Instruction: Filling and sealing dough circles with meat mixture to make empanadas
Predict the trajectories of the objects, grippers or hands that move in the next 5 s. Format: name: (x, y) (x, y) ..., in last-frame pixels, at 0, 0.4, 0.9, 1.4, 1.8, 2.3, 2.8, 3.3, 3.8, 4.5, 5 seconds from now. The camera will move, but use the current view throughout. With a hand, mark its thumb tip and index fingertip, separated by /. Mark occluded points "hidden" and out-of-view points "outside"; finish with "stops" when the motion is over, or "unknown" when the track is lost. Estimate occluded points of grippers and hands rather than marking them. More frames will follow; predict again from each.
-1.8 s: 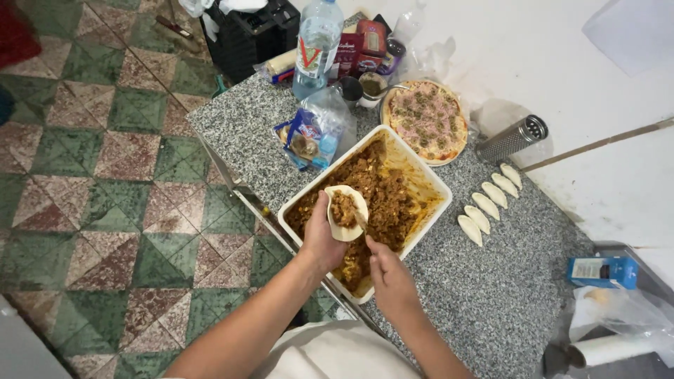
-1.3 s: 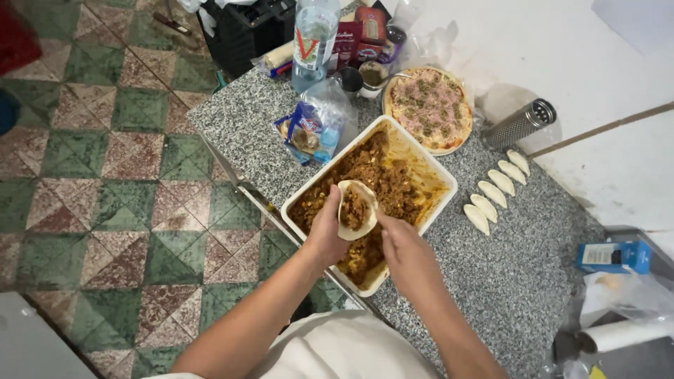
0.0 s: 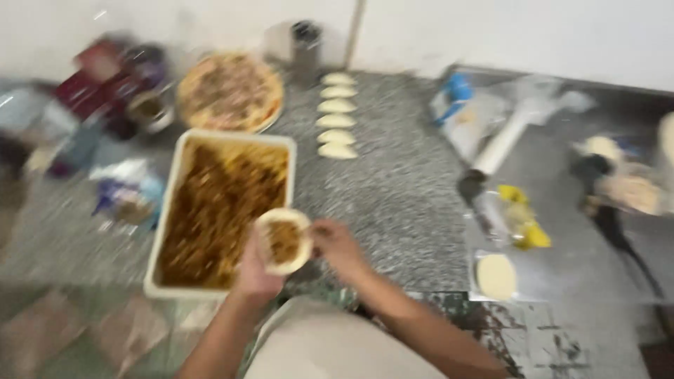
empanada dough circle: (283, 241) (349, 232) (403, 236) (438, 247) (437, 260) (439, 265) (444, 264) (445, 266) (441, 268) (409, 270) (377, 257)
left hand: (256, 225)/(285, 220) (339, 223)/(334, 212) (402, 226)/(404, 220) (439, 247)/(440, 232) (441, 256)/(440, 249) (440, 262)/(435, 253) (448, 269)/(439, 251) (445, 261)/(438, 253) (435, 258)/(436, 250) (410, 250)/(414, 235) (382, 248)/(378, 241)
right hand: (308, 230)/(305, 233) (366, 228)/(361, 236) (401, 238)/(403, 225) (447, 240)/(439, 235) (447, 249)/(446, 250) (452, 255)/(449, 258) (452, 255)/(453, 261) (450, 259)/(446, 262) (444, 258)/(440, 266) (412, 253)/(407, 252) (384, 238)/(388, 241)

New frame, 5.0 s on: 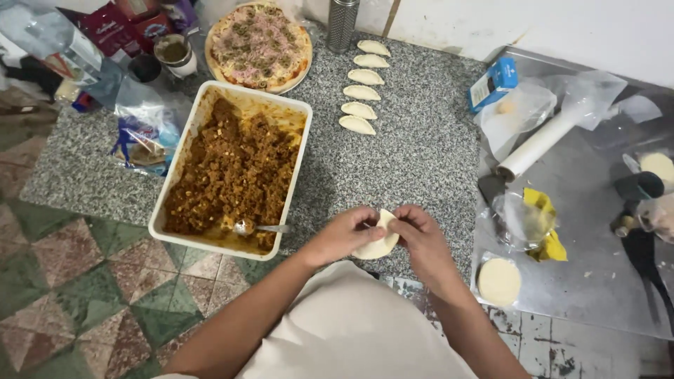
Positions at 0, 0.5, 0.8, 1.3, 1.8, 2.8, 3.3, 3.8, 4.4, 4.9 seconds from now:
empanada dough circle: (379, 238) (346, 238) (345, 237) (371, 243) (400, 245) (428, 246) (418, 237) (389, 221) (353, 204) (336, 198)
left hand: (385, 230)/(383, 222) (354, 229)/(354, 229) (356, 219)/(357, 222) (373, 220)/(376, 222) (398, 218)/(393, 217) (428, 258)/(412, 224) (418, 250)/(395, 216) (400, 233)/(378, 202) (372, 226)/(351, 193) (357, 222)/(336, 188)
right hand: (389, 220)/(393, 224) (364, 223)/(365, 218) (360, 222)/(363, 217) (380, 231)/(387, 226) (401, 238)/(408, 233) (433, 245)/(443, 233) (428, 242)/(432, 235) (403, 233)/(409, 229) (371, 220)/(380, 217) (357, 216)/(367, 212)

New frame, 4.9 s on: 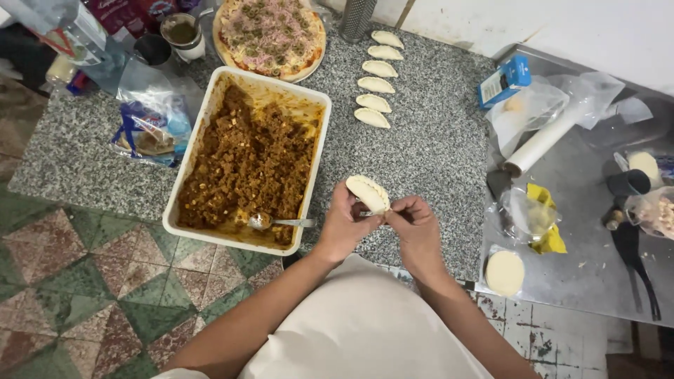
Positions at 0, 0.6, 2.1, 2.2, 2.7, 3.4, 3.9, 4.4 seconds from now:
empanada dough circle: (369, 195) (357, 190) (366, 133) (367, 133) (371, 136) stops
empanada dough circle: (504, 272) (504, 272) (504, 272) (504, 272) (504, 272) (518, 250) (514, 242) (511, 242)
stack of dough circles: (504, 273) (504, 273) (504, 273) (504, 273) (504, 273) (521, 252) (521, 245) (521, 246)
left hand: (384, 219)/(361, 183) (371, 212)/(352, 184) (257, 281)/(251, 268) (261, 275)/(256, 262) (361, 246)/(361, 233) (538, 280)/(552, 268) (556, 277)/(557, 276) (546, 269)/(551, 260)
right hand: (386, 213)/(395, 210) (372, 221)/(376, 213) (373, 133)/(379, 132) (380, 135)/(388, 132) (505, 259)/(526, 251) (562, 252)/(546, 245) (584, 255)/(537, 240) (557, 266)/(545, 245)

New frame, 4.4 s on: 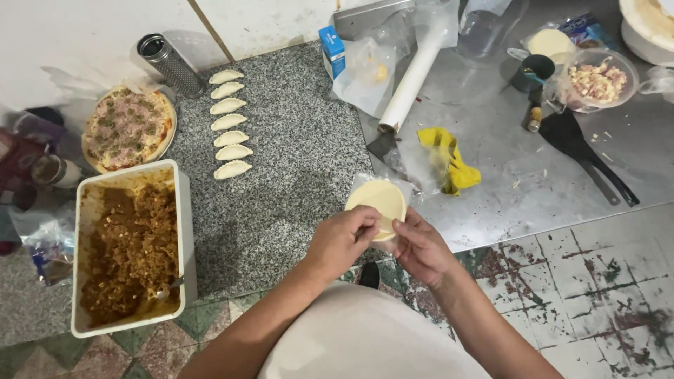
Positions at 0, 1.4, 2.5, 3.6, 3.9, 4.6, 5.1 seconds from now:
empanada dough circle: (376, 208) (359, 204) (405, 200) (416, 203) (471, 219) (410, 215) (196, 340)
stack of dough circles: (376, 211) (395, 230) (420, 231) (420, 231) (420, 231) hidden hidden
clear plastic separator sheet: hidden (360, 201) (404, 193) (406, 201) (398, 164) hidden hidden
left hand: (379, 229)/(380, 218) (338, 202)/(340, 203) (388, 196)/(393, 194) (395, 195)/(394, 194) (375, 150)/(376, 145) (377, 198)/(389, 190) (144, 353)/(163, 321)
right hand: (392, 219)/(385, 201) (408, 238)/(410, 221) (421, 189)/(412, 181) (435, 210)/(431, 195) (494, 224)/(496, 211) (407, 228)/(404, 203) (191, 285)/(181, 272)

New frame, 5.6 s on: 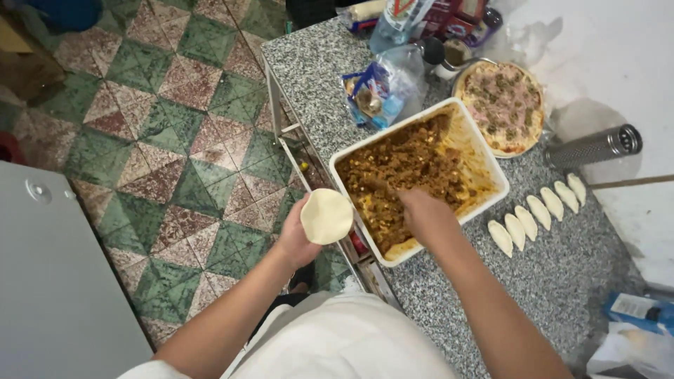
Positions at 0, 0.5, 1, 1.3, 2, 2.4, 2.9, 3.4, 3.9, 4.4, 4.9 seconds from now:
metal spoon: (388, 188) (375, 202) (374, 200) (355, 175) (384, 206) (380, 203) (388, 211) (370, 183) (364, 203) (376, 190) (387, 173)
empanada dough circle: (326, 216) (336, 207) (332, 207) (336, 205) (317, 205) (321, 202) (315, 204) (317, 202) (310, 200) (311, 180) (367, 169)
left hand: (309, 194)/(333, 191) (321, 184)/(346, 183) (318, 184)/(344, 182) (320, 183)/(346, 182) (300, 182)/(328, 179) (303, 177)/(333, 176) (298, 180)/(328, 177) (300, 179)/(329, 176) (292, 179)/(322, 173) (287, 155)/(317, 152) (347, 148)/(370, 146)
right hand: (404, 215)/(400, 208) (393, 225)/(389, 223) (392, 217)/(384, 213) (366, 194)/(356, 182) (396, 226)/(384, 214) (391, 223)/(381, 208) (400, 236)/(388, 222) (382, 208)/(373, 191) (375, 211)/(366, 201) (386, 200)/(381, 185) (393, 205)/(392, 183)

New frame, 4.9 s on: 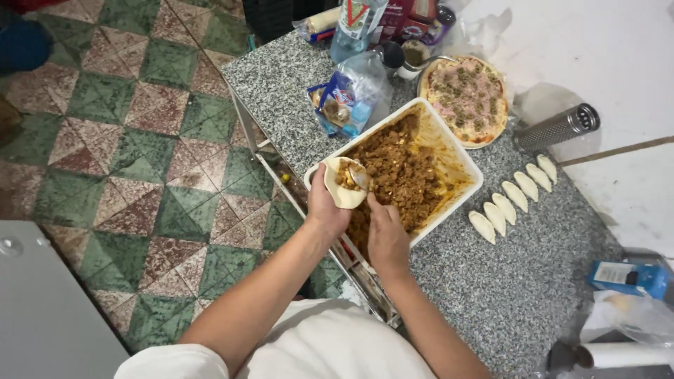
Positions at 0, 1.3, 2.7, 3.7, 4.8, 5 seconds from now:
metal spoon: (364, 185) (364, 238) (359, 208) (381, 218) (384, 240) (384, 240)
empanada dough circle: (345, 182) (295, 208) (346, 192) (328, 193) (448, 271) (478, 296)
left hand: (322, 164)/(345, 159) (270, 190)/(299, 181) (318, 167)/(354, 160) (301, 170)/(338, 164) (441, 262)/(451, 251) (480, 302)/(484, 284)
right hand: (375, 216)/(371, 195) (377, 249)/(369, 237) (379, 228)/(371, 213) (401, 238)/(387, 223) (454, 278)/(461, 276) (476, 295)/(482, 292)

